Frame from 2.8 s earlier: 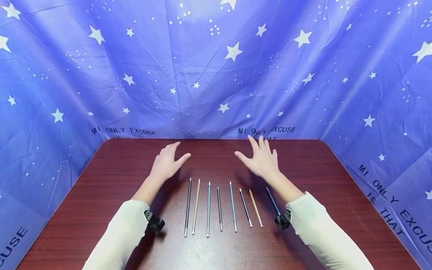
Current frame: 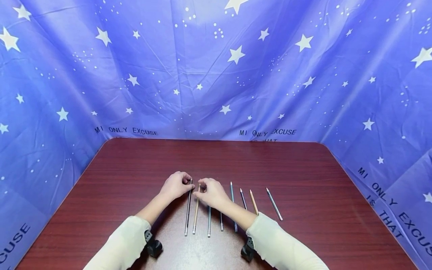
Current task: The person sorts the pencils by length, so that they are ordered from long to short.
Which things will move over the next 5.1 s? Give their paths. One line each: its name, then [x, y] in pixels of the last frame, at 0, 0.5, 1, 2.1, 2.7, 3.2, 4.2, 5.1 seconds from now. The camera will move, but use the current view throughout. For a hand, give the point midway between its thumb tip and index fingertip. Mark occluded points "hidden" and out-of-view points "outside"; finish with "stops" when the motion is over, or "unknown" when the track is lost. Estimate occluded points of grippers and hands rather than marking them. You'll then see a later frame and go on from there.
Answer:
long black pencil: [188, 207] [187, 207] [187, 207] [186, 207] [183, 206] [182, 205] [181, 201] [187, 198]
long tan pencil: [196, 207] [197, 206] [197, 206] [197, 206] [199, 207] [201, 206] [199, 200] [202, 195]
left hand: [195, 184] [194, 184] [194, 183] [195, 183] [193, 184] [191, 184] [189, 179] [193, 172]
right hand: [199, 189] [198, 190] [197, 191] [198, 191] [200, 187] [199, 187] [199, 182] [204, 176]

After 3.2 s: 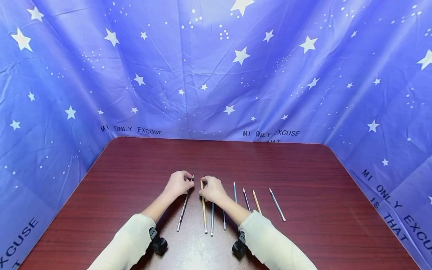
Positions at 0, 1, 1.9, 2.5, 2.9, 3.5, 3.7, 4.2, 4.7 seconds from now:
long black pencil: [186, 203] [185, 200] [191, 196] [194, 193] [194, 190] [193, 182] [193, 178] [194, 170] [190, 166]
long tan pencil: [204, 205] [203, 199] [206, 194] [208, 192] [208, 190] [211, 189] [212, 188] [215, 189] [216, 189]
left hand: [195, 183] [192, 178] [196, 171] [199, 169] [200, 166] [197, 159] [197, 155] [198, 148] [195, 146]
right hand: [203, 186] [203, 181] [207, 176] [209, 174] [211, 173] [212, 172] [213, 171] [216, 171] [218, 172]

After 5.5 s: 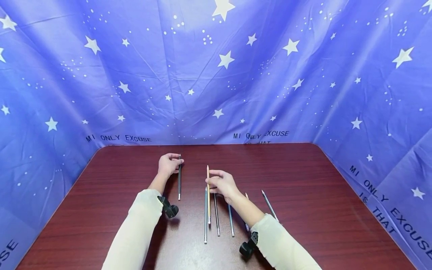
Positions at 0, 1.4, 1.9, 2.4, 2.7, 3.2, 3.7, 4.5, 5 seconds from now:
long tan pencil: [209, 194] [209, 190] [207, 185] [204, 180] [200, 179] [197, 178] [194, 176] [187, 178] [186, 178]
right hand: [209, 177] [210, 174] [209, 168] [205, 165] [202, 163] [198, 162] [196, 160] [190, 162] [189, 164]

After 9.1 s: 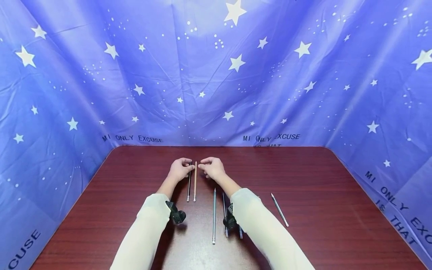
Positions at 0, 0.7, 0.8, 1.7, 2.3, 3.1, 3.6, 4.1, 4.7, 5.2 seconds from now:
light blue pencil: [240, 225] [240, 225] [240, 225] [240, 225] [240, 225] [240, 225] [240, 225] [238, 212] stops
left hand: [195, 165] [198, 165] [198, 165] [204, 172] [213, 182] [219, 192] [219, 193] stops
right hand: [202, 164] [206, 165] [208, 165] [219, 173] [232, 180] [237, 196] [236, 196] stops

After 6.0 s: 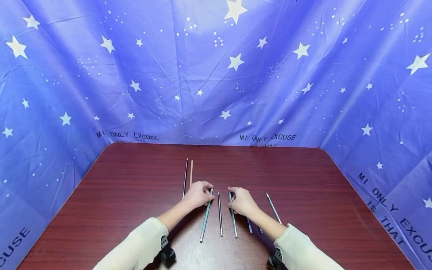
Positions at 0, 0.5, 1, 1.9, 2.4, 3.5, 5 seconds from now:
light blue pencil: [207, 215] [207, 213] [209, 210] [209, 208] [210, 203] [211, 196] [199, 177]
light blue pencil: [233, 212] [233, 213] [232, 211] [230, 207] [229, 204] [224, 196] [225, 196]
left hand: [217, 193] [215, 191] [214, 189] [214, 186] [213, 181] [212, 175] [202, 159]
right hand: [231, 198] [232, 198] [230, 197] [230, 194] [229, 191] [227, 184] [227, 184]

